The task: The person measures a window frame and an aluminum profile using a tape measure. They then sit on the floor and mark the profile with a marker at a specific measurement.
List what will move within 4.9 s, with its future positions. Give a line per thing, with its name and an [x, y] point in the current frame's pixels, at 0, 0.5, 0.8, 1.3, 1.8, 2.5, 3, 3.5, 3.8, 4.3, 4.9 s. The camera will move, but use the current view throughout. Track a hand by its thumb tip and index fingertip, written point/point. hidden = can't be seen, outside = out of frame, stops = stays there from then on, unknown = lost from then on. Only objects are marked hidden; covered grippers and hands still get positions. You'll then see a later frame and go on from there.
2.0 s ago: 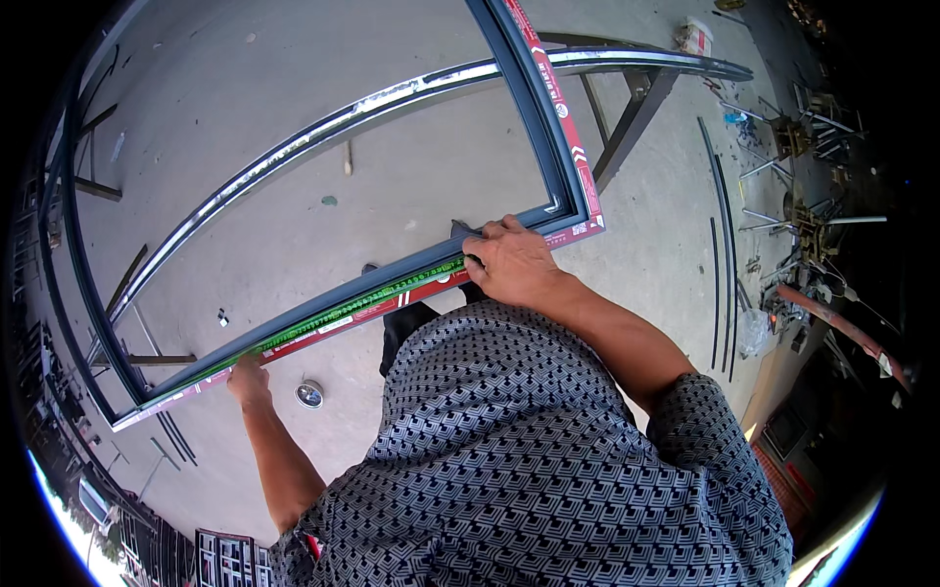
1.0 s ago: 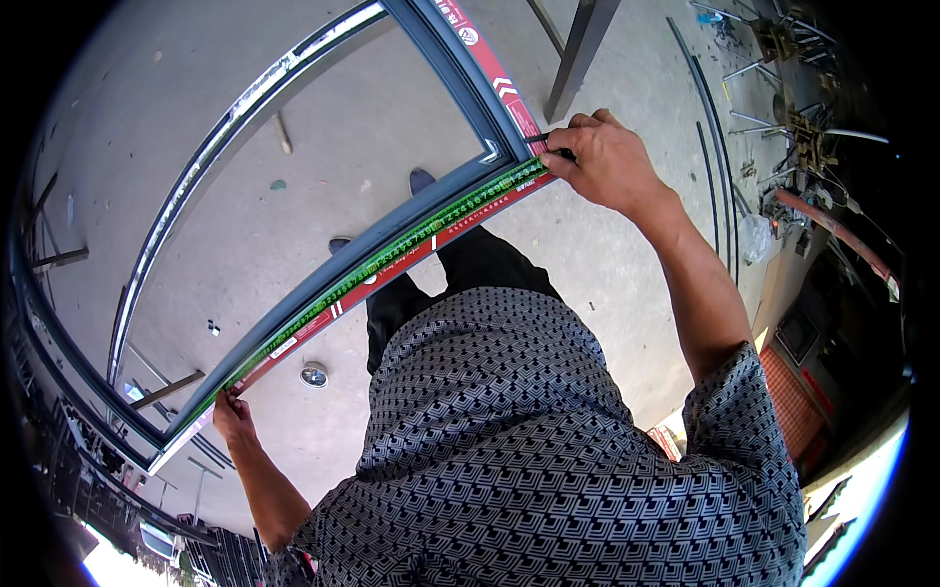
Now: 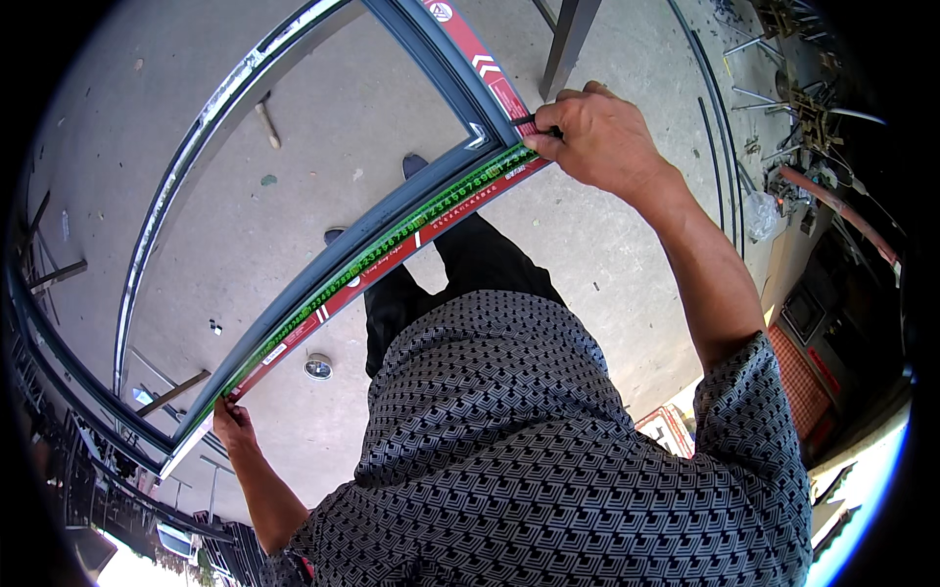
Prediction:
green tape measure: [376, 249] [383, 251] [387, 249] [387, 250] [386, 251] [383, 249] [379, 250] [357, 253] [335, 263] [324, 318] [414, 275]
left hand: [216, 393]/[221, 395] [215, 395]/[220, 398] [214, 396]/[220, 400] [213, 397]/[219, 402] [213, 398]/[219, 403] [214, 396]/[219, 400] [215, 393]/[220, 395] [221, 385]/[224, 382] [219, 380]/[223, 377] [202, 387]/[207, 383] [171, 335]/[180, 317]
right hand: [539, 140]/[553, 133] [538, 142]/[552, 136] [538, 139]/[554, 137] [540, 142]/[553, 134] [539, 142]/[552, 133] [536, 140]/[553, 134] [535, 139]/[551, 132] [543, 130]/[559, 126] [542, 124]/[559, 119] [580, 203]/[595, 202] [638, 235]/[643, 236]

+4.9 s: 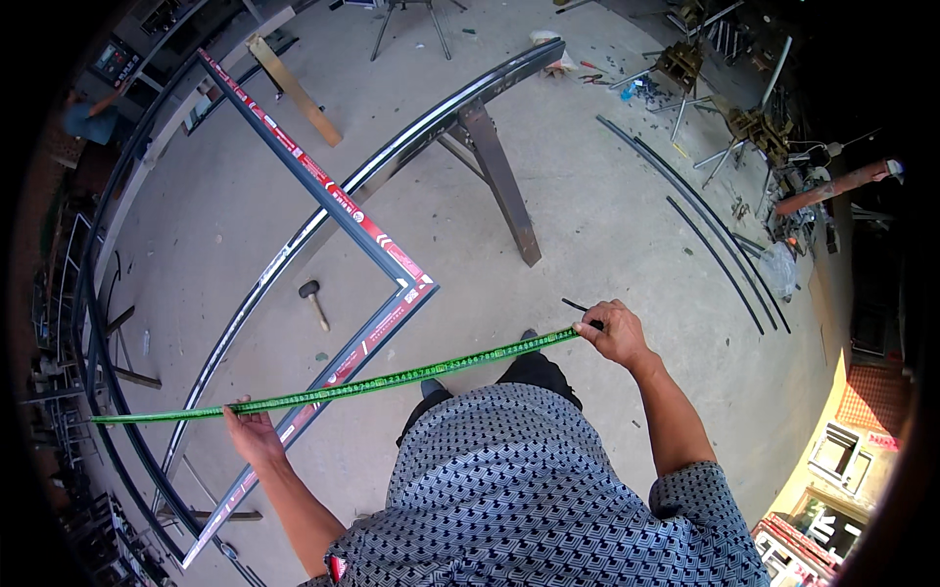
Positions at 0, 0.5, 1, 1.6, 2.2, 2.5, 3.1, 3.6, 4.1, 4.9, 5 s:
green tape measure: [382, 383] [470, 252] [548, 146] [553, 51] [477, 29] [441, 17] outside outside outside [282, 4] [276, 2]
left hand: [224, 409]/[233, 402] [389, 220]/[406, 227] [522, 109]/[529, 119] [545, 27]/[549, 35] [498, 14]/[505, 19] outside outside outside outside [269, 10]/[275, 11] [263, 7]/[269, 7]
right hand: [578, 328]/[589, 329] [672, 313]/[677, 317] [698, 266]/[701, 276] [696, 140]/[700, 146] [637, 44]/[642, 46] [605, 18]/[611, 21] outside outside outside outside outside

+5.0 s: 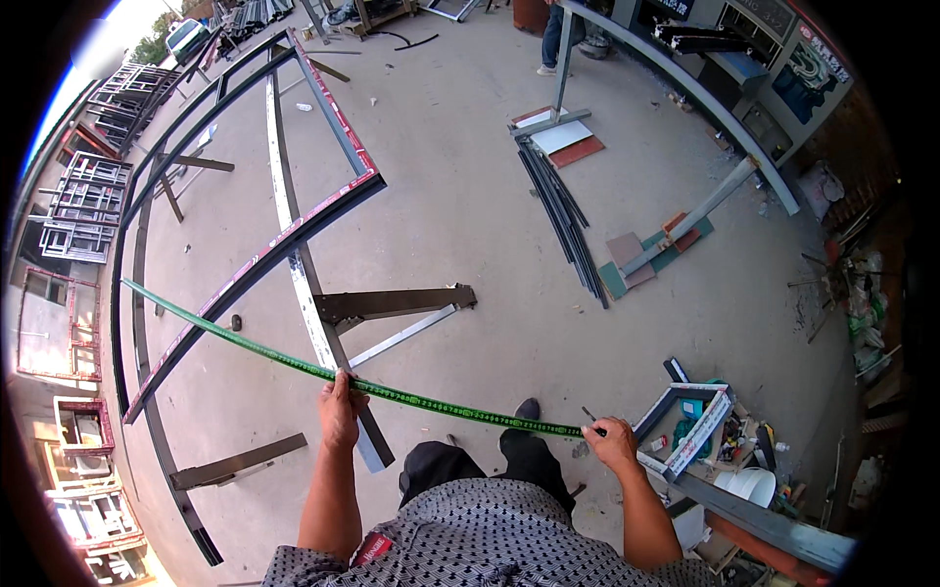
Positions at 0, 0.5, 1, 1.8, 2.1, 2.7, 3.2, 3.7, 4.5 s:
green tape measure: [374, 390] [410, 312] [407, 188] [367, 138] [356, 125] [316, 87] [326, 65] [298, 64] [310, 73]
left hand: [338, 371]/[349, 379] [365, 286]/[376, 298] [376, 164]/[384, 172] [329, 143]/[340, 148] [321, 139]/[330, 141] [284, 97]/[291, 99] [299, 97]/[305, 98] [275, 96]/[282, 96] [309, 82]/[313, 82]
right hand: [585, 430]/[594, 431] [611, 352]/[619, 356] [608, 252]/[616, 258] [517, 95]/[524, 97] [481, 75]/[488, 77] [423, 45]/[430, 46] [363, 30]/[367, 30] [326, 30]/[329, 29] [299, 50]/[300, 49]

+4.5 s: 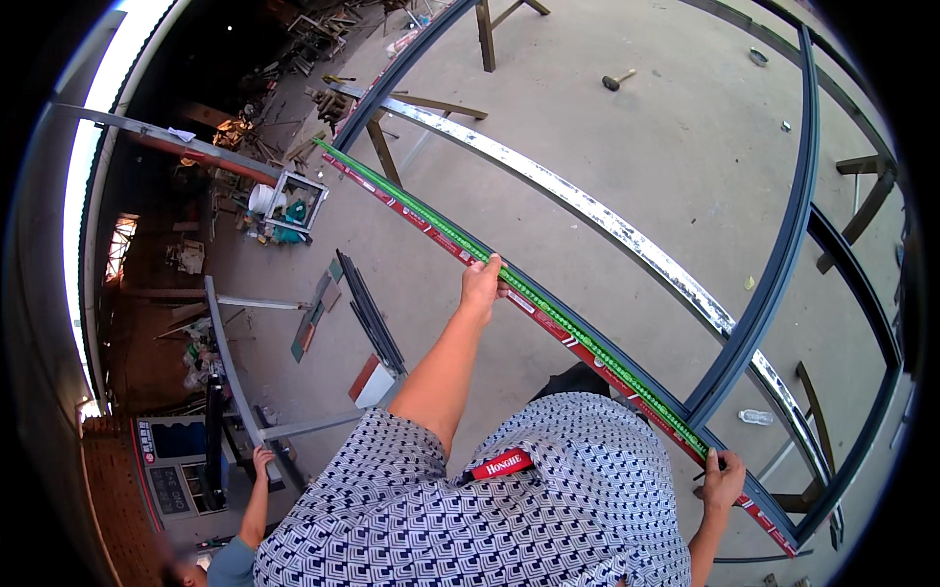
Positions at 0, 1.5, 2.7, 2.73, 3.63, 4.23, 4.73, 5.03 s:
green tape measure: [514, 280] [512, 270] [590, 349] [593, 350] [598, 362] [599, 357] stops
left hand: [498, 254]/[504, 266] [492, 251]/[503, 267] [464, 244]/[463, 251] [464, 244]/[463, 250] [456, 238]/[456, 244] stops
right hand: [715, 453]/[719, 461] [721, 438]/[724, 447] [699, 434]/[703, 445] [699, 434]/[703, 445] [697, 431]/[700, 442] [697, 428]/[701, 440] stops

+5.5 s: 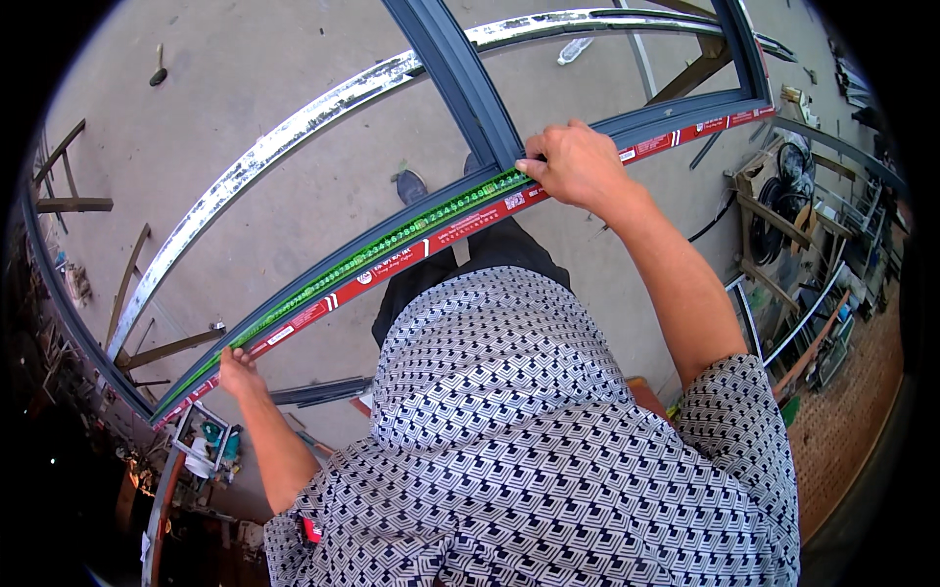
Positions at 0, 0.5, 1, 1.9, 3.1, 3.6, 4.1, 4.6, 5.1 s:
green tape measure: [367, 254] [344, 271] [303, 294] [253, 355] [137, 381] [133, 415] [119, 441] [106, 440] [83, 408]
left hand: [225, 346]/[229, 347] [231, 348]/[238, 349] [237, 336]/[246, 338] [233, 386]/[247, 376] outside [210, 581]/[212, 571] [322, 435]/[326, 434] [224, 480]/[226, 479] [206, 456]/[209, 457]
right hand: [526, 163]/[543, 165] [526, 163]/[540, 160] [531, 161]/[543, 157] [503, 144]/[513, 139] [211, 339]/[226, 339] [162, 394]/[171, 392] [137, 431]/[143, 429] [132, 440]/[138, 439] [105, 415]/[111, 415]

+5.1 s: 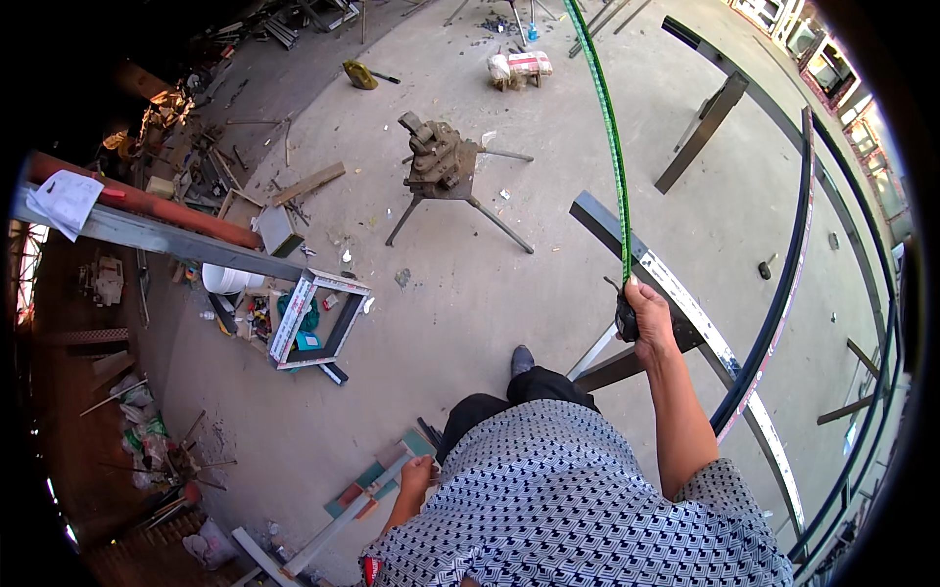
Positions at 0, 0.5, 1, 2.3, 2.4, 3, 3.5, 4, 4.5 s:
green tape measure: [617, 161] [614, 93] [625, 62] [654, 8] [661, 6] outside outside outside outside
left hand: [429, 451]/[430, 458] [387, 298]/[389, 304] [355, 178]/[357, 183] [476, 66]/[475, 70] [478, 72]/[476, 76] outside outside outside outside
right hand: [628, 275]/[624, 294] [607, 187]/[602, 203] [601, 163]/[595, 174] [664, 44]/[659, 53] [666, 40]/[662, 48] [681, 14]/[677, 20] outside/[686, 3] outside [706, 5]/[704, 8]

